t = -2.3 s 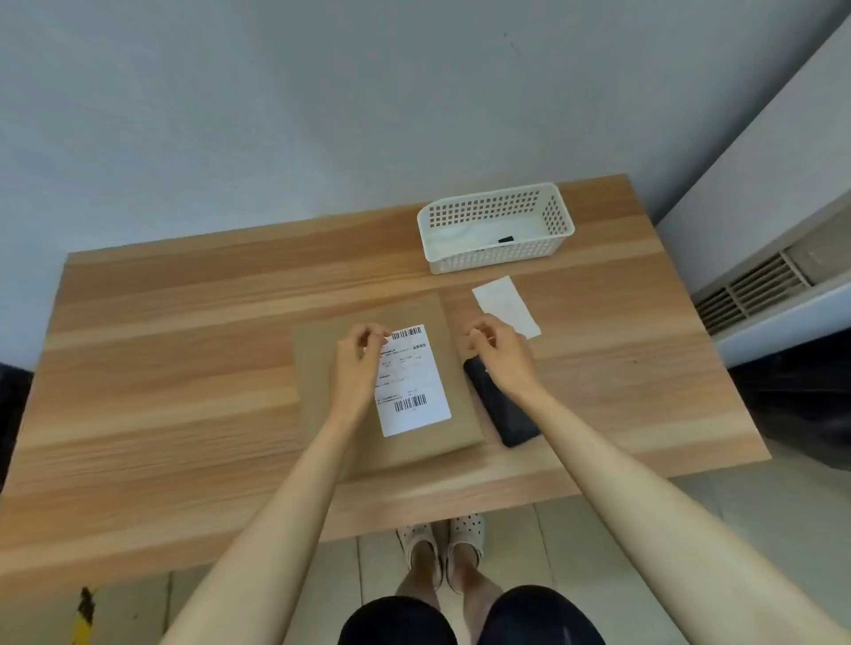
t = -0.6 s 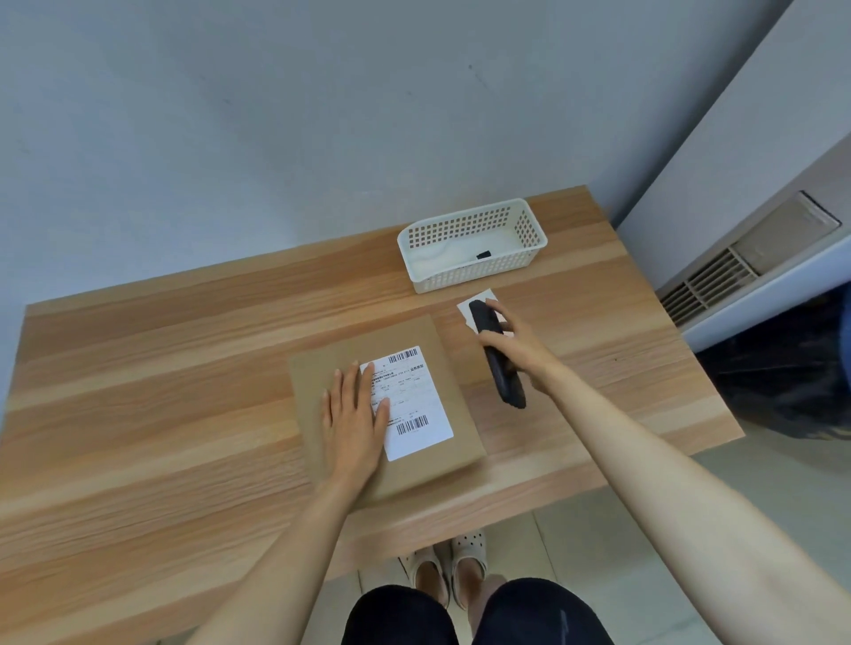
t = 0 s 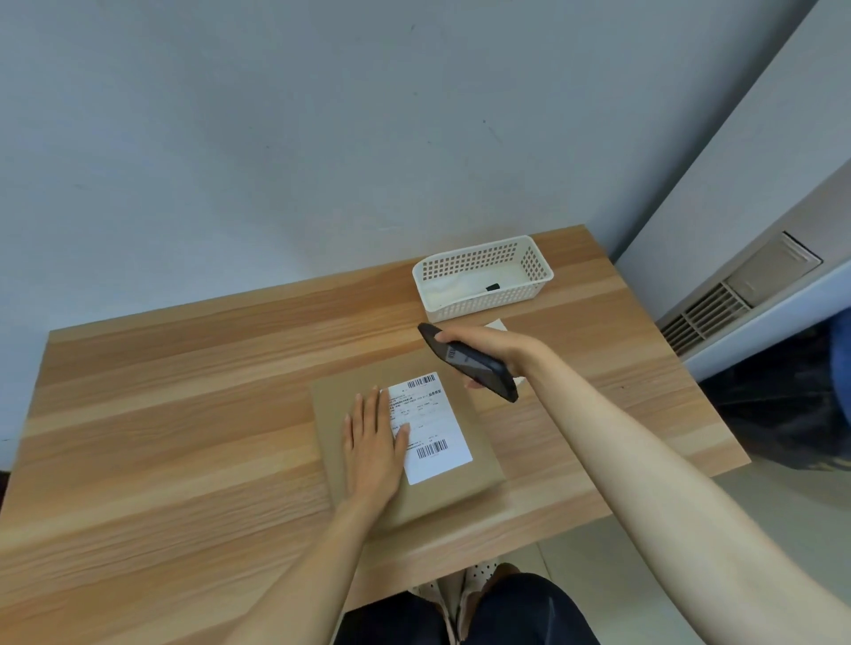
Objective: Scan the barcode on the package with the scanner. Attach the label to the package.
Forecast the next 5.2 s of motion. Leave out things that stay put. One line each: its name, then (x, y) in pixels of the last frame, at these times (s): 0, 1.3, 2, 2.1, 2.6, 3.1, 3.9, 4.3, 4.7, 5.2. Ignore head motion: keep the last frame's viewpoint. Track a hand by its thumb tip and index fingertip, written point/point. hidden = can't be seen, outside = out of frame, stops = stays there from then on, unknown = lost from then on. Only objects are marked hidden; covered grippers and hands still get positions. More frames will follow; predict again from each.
black handheld scanner: (468, 363) (452, 364) (457, 371) (460, 371) (496, 360) (509, 411) (513, 419) stops
left hand: (400, 422)/(380, 389) (408, 427)/(375, 387) (409, 427)/(375, 386) (409, 427)/(375, 387) (408, 426)/(377, 388) (410, 401)/(393, 368) (414, 400)/(400, 366) (431, 374)/(419, 342) (452, 352)/(441, 325) (451, 355)/(449, 323)
right hand: (437, 340)/(447, 358) (430, 369)/(451, 365) (435, 377)/(457, 370) (439, 379)/(460, 371) (468, 355)/(483, 356) (494, 408)/(505, 368) (490, 419)/(504, 374) (513, 362)/(520, 341) (516, 367)/(526, 344) (531, 347)/(526, 335)

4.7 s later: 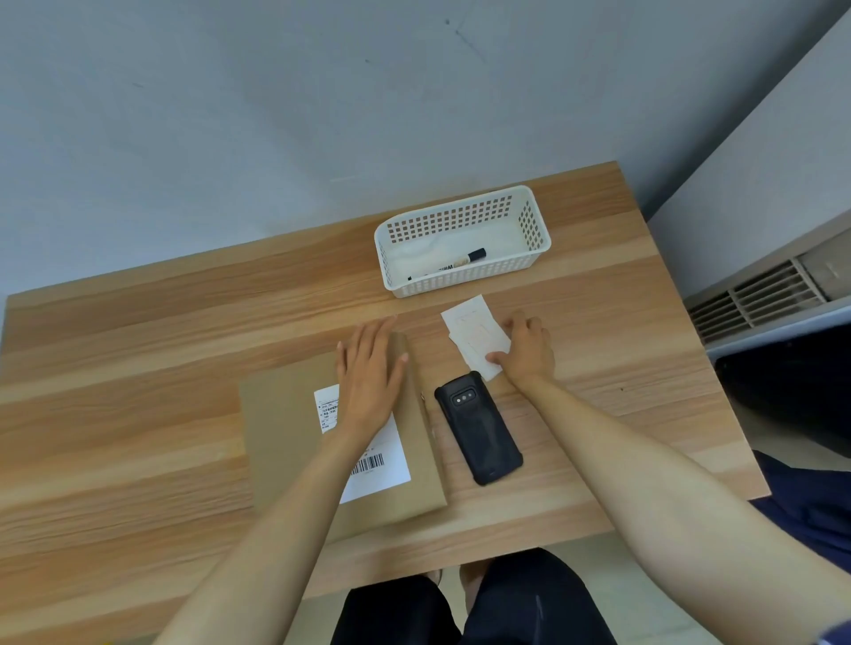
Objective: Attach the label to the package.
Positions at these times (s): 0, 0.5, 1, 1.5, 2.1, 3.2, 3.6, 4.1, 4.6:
white label with red stamp: hidden hidden (453, 309) (331, 324) (294, 372) (313, 386) (314, 375) (312, 403) (291, 415)
white label with faint red stamp: (476, 334) (478, 331) (452, 310) (324, 330) (280, 384) (300, 398) (301, 385) (337, 383) (340, 411)
left hand: (398, 353)/(389, 317) (398, 355)/(398, 315) (390, 355)/(390, 312) (308, 315)/(313, 305) (281, 347)/(284, 345) (310, 366)/(304, 357) (277, 347)/(293, 350) (275, 351)/(301, 357) (307, 360)/(312, 371)
right hand: (492, 358)/(508, 329) (512, 336)/(509, 319) (479, 313)/(474, 285) (361, 321)/(365, 313) (307, 316)/(313, 326) (315, 353)/(320, 334) (325, 343)/(320, 319) (331, 322)/(307, 329) (293, 364)/(319, 360)

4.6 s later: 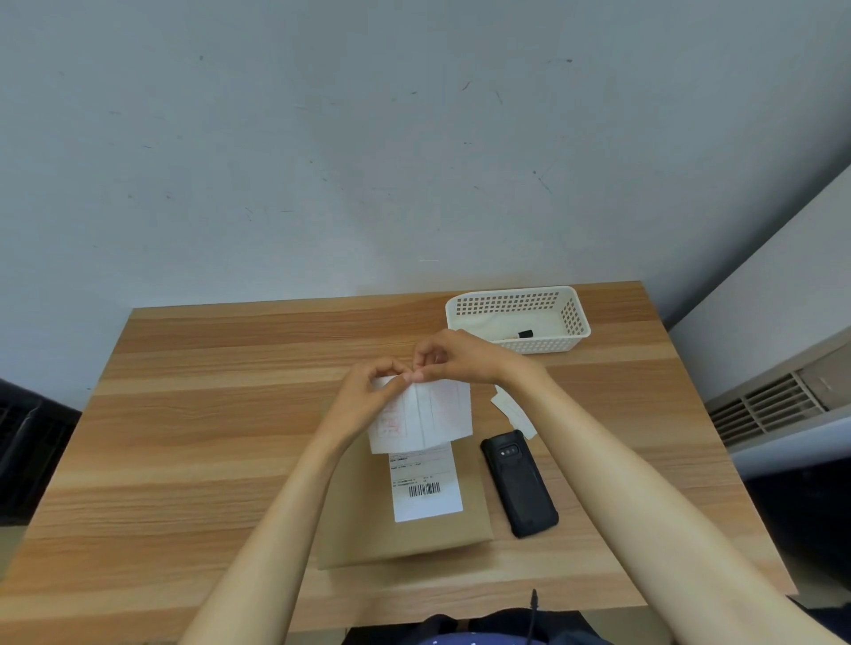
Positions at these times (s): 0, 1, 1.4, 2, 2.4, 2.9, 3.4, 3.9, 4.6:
white label with red stamp: (395, 416) (384, 383) (380, 376) (369, 380) (388, 388) (414, 387) (426, 383) (413, 389) (420, 388)
white label with faint red stamp: (445, 411) (438, 385) (434, 376) (460, 371) (515, 398) (514, 402) (517, 410) stops
left hand: (417, 374)/(417, 384) (380, 356)/(384, 361) (373, 351)/(378, 354) (354, 352)/(359, 363) (369, 365)/(380, 371) (393, 372)/(408, 366) (410, 359)/(422, 357) (398, 364)/(411, 364) (420, 363)/(421, 375)
right hand: (406, 376)/(420, 379) (430, 350)/(433, 363) (427, 342)/(429, 354) (469, 337)/(469, 349) (536, 377)/(522, 378) (534, 384)/(519, 369) (444, 336)/(444, 353) (440, 349)/(440, 357) (427, 360)/(428, 365)

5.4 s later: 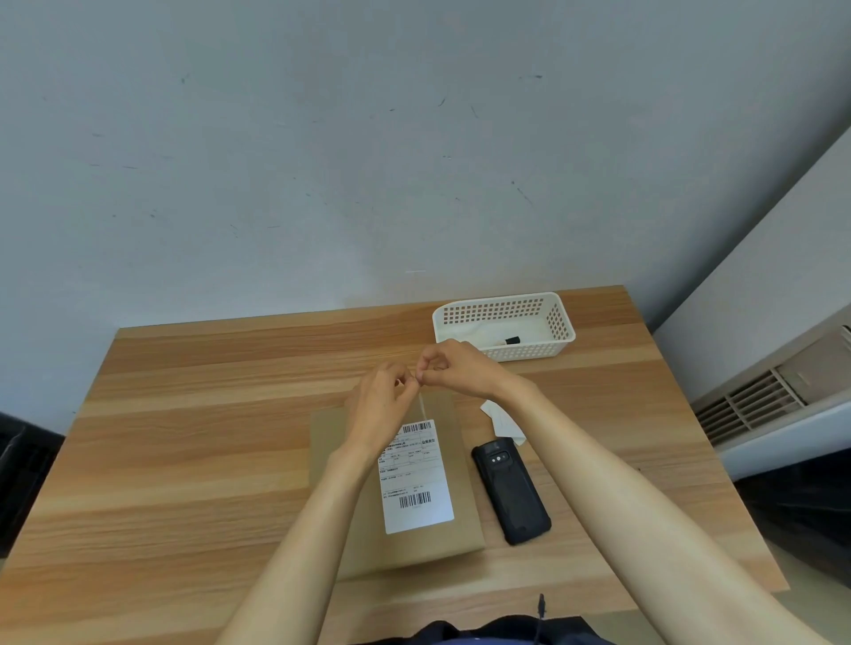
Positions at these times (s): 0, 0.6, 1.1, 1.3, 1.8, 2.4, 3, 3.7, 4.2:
white label with red stamp: (420, 396) (423, 373) (427, 357) (427, 353) (421, 325) (411, 320) (412, 322) (401, 359) (382, 373)
label backing paper: hidden (429, 400) (439, 376) (441, 371) (460, 375) (481, 315) (470, 340) (477, 337) (477, 337)
left hand: (414, 379)/(413, 394) (412, 355)/(412, 370) (409, 342)/(411, 356) (406, 339)/(411, 352) (397, 316)/(400, 328) (389, 313)/(396, 323) (392, 313)/(400, 323) (362, 346)/(380, 350) (346, 379)/(341, 370)
right hand: (417, 377)/(420, 383) (437, 379)/(442, 384) (454, 375)/(456, 382) (458, 380)/(461, 386) (484, 378)/(486, 386) (498, 307)/(494, 313) (489, 329)/(483, 329) (415, 368)/(415, 365) (407, 378)/(396, 377)

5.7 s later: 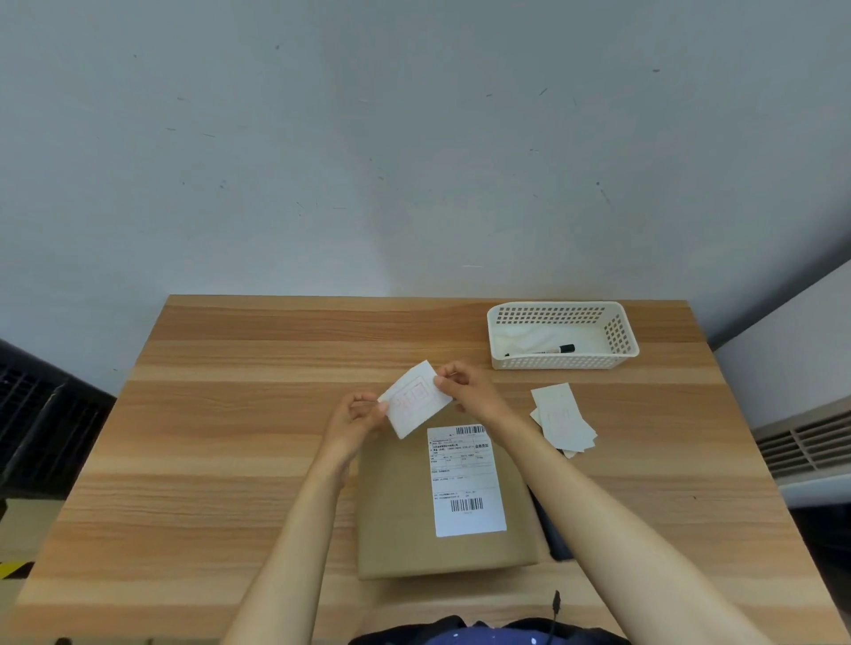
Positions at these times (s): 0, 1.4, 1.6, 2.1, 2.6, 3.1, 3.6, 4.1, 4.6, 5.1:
white label with red stamp: (415, 398) (396, 423) stops
left hand: (387, 406)/(378, 399) (368, 429)/(363, 422) (369, 431)/(363, 423) (367, 433)/(362, 424) (392, 425)/(382, 391) (393, 440)/(380, 402) (388, 447)/(370, 408) (374, 467)/(356, 428) (345, 459)/(354, 463) (355, 488)/(378, 496)
right hand: (438, 379)/(437, 381) (427, 412)/(428, 419) (428, 415)/(426, 422) (430, 414)/(427, 423) (418, 415)/(407, 392) (404, 453)/(412, 407) (400, 466)/(406, 415) (430, 476)/(439, 425) (459, 460)/(473, 432) (531, 485)/(522, 461)

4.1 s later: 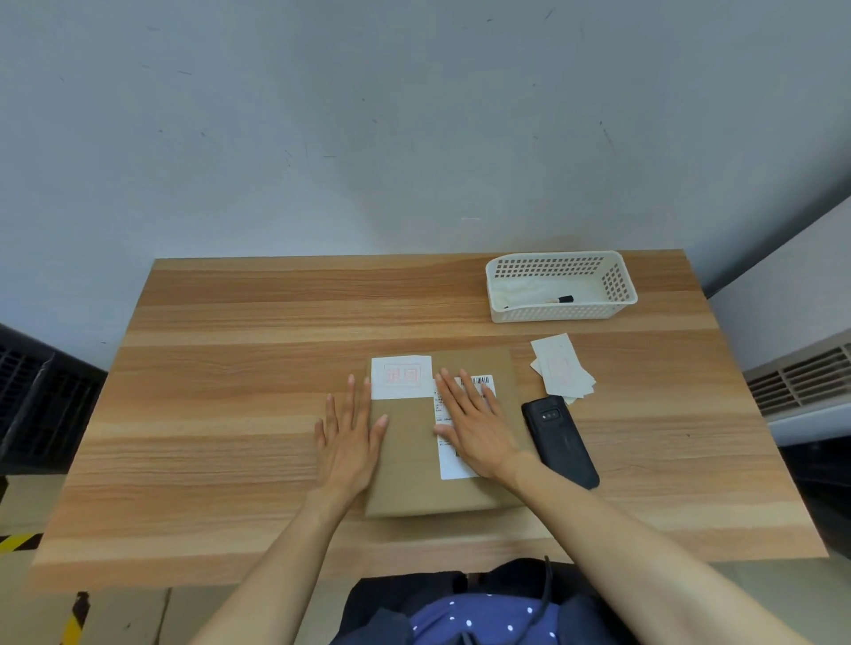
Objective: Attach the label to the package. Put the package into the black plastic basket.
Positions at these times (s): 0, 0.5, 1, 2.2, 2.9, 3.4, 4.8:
brown cardboard package: (444, 434) (444, 434) (447, 431) (408, 373) (116, 547) outside hidden
white label with red stamp: (402, 376) (402, 376) (402, 376) (307, 298) outside outside hidden
left hand: (380, 417)/(361, 382) (352, 411)/(360, 416) (363, 438)/(386, 445) (265, 429)/(294, 409) outside unknown
right hand: (436, 424)/(443, 375) (465, 407)/(477, 380) (534, 429)/(525, 408) (535, 350)/(512, 320) (308, 414)/(267, 385) outside outside

